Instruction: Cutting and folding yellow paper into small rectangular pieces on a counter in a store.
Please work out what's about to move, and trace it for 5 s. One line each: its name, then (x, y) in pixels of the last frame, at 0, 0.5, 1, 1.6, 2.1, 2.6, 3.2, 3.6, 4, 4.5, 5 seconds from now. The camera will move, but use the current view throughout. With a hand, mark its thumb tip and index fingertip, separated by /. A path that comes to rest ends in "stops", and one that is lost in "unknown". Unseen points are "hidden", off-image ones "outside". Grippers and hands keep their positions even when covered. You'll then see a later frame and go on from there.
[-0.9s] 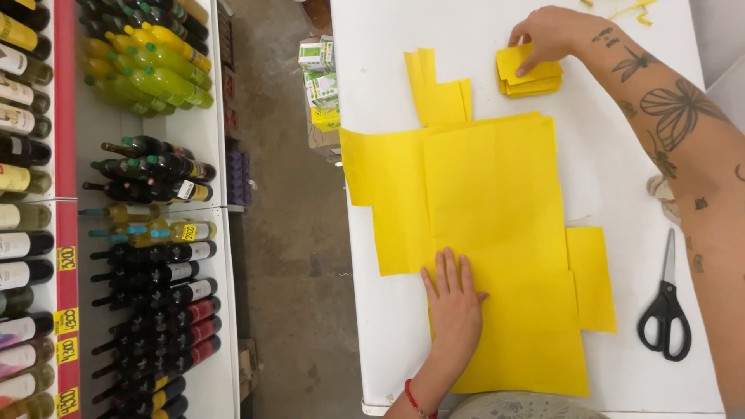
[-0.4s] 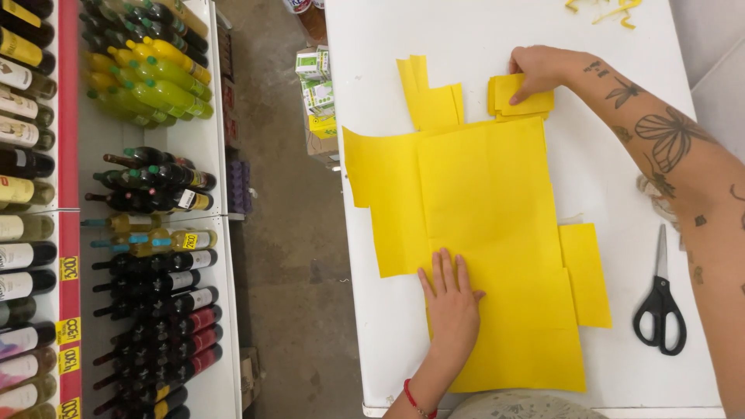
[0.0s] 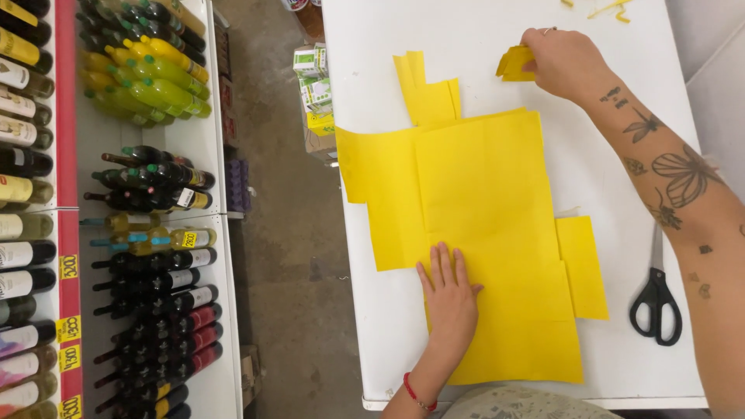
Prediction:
stack of small yellow paper rectangles: (517, 64) (515, 75) (522, 81) (619, 86) (500, 243) (491, 277) (490, 261) (491, 260) (492, 284) (481, 260) (478, 269)
left hand: (478, 282)/(458, 249) (478, 284)/(457, 250) (479, 284)/(458, 251) (475, 287)/(474, 246) (453, 221)/(472, 204) (452, 227)/(497, 231) (477, 232)/(493, 237) (470, 230)/(496, 240) (503, 285)/(519, 257) (497, 260)/(498, 230) (492, 254)/(503, 242)
right hand: (526, 70)/(529, 56) (528, 77)/(530, 66) (539, 94)/(541, 80) (593, 86)/(626, 70) (495, 242)/(487, 225) (486, 280)/(471, 278) (484, 260)/(471, 244) (484, 266)/(472, 246) (479, 289)/(472, 271) (492, 262)/(485, 243) (483, 275)/(480, 258)

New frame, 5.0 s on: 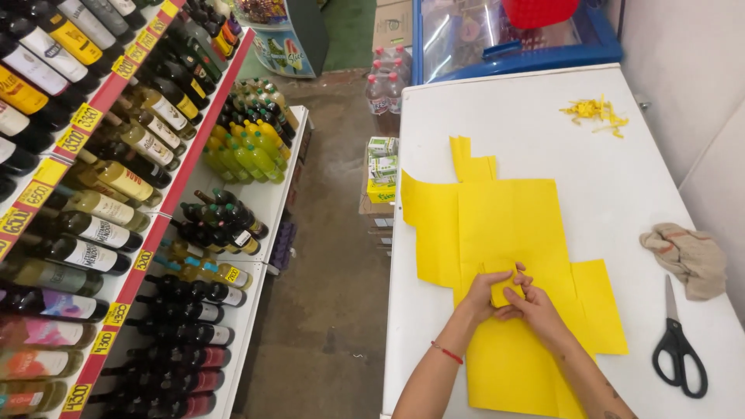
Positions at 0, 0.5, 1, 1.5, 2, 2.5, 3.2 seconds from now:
stack of small yellow paper rectangles: (501, 286) (499, 278) (509, 283) (515, 286) (510, 285) (515, 288) (529, 265)
left hand: (513, 272)/(523, 267) (513, 267)/(514, 259) (534, 299)/(532, 275) (533, 295)/(534, 279) (524, 295)/(527, 281) (531, 300)/(532, 286) (519, 269)/(506, 277)
right hand: (505, 287)/(503, 280) (507, 282)/(514, 291) (520, 266)/(506, 258) (524, 263)/(512, 257) (518, 267)/(507, 257) (525, 275)/(522, 269) (541, 255)/(542, 252)

